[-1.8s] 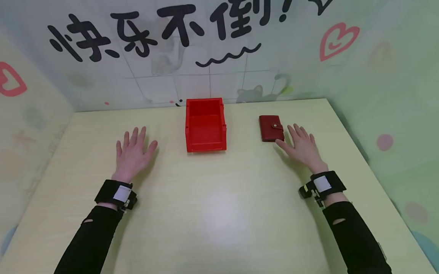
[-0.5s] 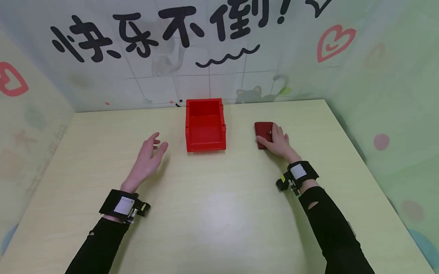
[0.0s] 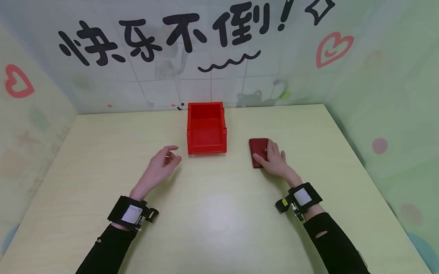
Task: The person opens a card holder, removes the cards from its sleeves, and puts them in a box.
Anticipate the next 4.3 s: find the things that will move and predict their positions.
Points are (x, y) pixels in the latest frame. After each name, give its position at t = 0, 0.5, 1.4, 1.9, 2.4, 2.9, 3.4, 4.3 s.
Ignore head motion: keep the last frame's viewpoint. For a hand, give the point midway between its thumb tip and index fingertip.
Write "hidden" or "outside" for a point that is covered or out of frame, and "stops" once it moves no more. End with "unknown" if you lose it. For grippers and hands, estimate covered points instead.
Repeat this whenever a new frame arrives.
dark red card holder with clear sleeves: (260, 152) (248, 163) (226, 179) (219, 180) stops
left hand: (178, 152) (191, 163) (209, 168) stops
right hand: (258, 147) (248, 157) (225, 171) (221, 179) (221, 177) (219, 181) (221, 177) (239, 171)

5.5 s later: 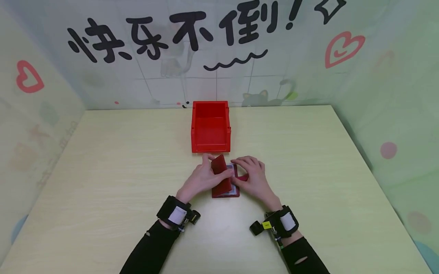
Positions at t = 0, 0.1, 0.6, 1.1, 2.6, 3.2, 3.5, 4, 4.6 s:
dark red card holder with clear sleeves: (224, 180) (223, 180) (216, 179) (213, 180) (213, 182) stops
black chip card: hidden (229, 181) (226, 179) (226, 179) (225, 179) (224, 179) (222, 179) (219, 179) (207, 179)
left hand: (220, 164) (218, 164) (203, 167) (195, 167) (212, 172) (214, 174) (213, 174) (213, 175) (202, 171)

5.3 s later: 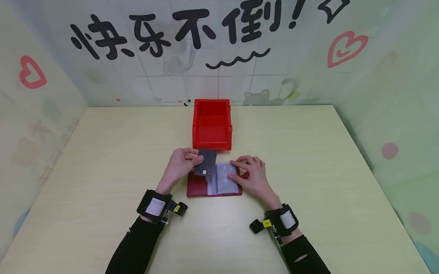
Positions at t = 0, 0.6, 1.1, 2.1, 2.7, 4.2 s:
black chip card: (205, 163) (214, 136) (218, 124) (219, 134) stops
left hand: (200, 154) (206, 131) (209, 119) (216, 136) (217, 137) (216, 171)

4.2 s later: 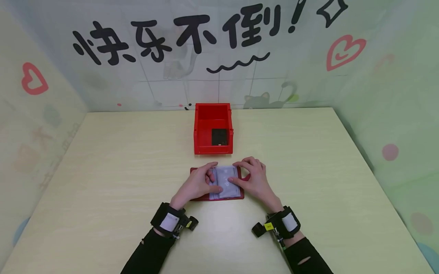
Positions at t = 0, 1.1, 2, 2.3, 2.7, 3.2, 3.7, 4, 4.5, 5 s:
left hand: (217, 175) (210, 170) (215, 166) (214, 168) (207, 170) (201, 167) (216, 175) (216, 176) (217, 179) (217, 180)
right hand: (228, 171) (227, 173) (219, 180) (218, 178) (228, 173) stops

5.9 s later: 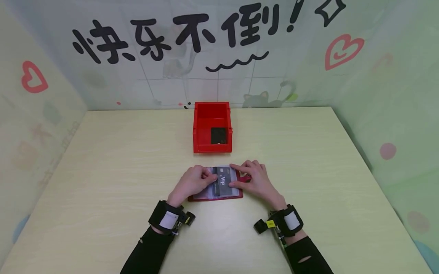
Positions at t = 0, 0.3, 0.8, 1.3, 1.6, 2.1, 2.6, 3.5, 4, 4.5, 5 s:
black VIP card: (222, 181) (223, 182) (216, 180) (207, 178) (203, 172) (206, 154) (214, 136) (219, 128) (219, 134) stops
left hand: (213, 178) (215, 180) (210, 178) (203, 172) (199, 166) (202, 149) (208, 131) (215, 125) (213, 131) (214, 134) (215, 129)

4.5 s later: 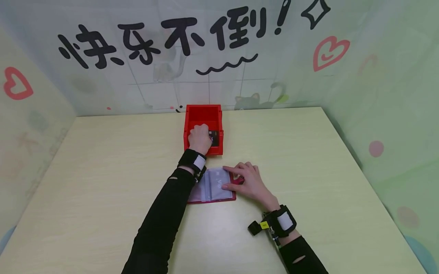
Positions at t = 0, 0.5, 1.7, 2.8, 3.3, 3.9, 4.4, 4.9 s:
left hand: (206, 136) (207, 132) (205, 178) (208, 173) (213, 170) (203, 173) (194, 172) (193, 171)

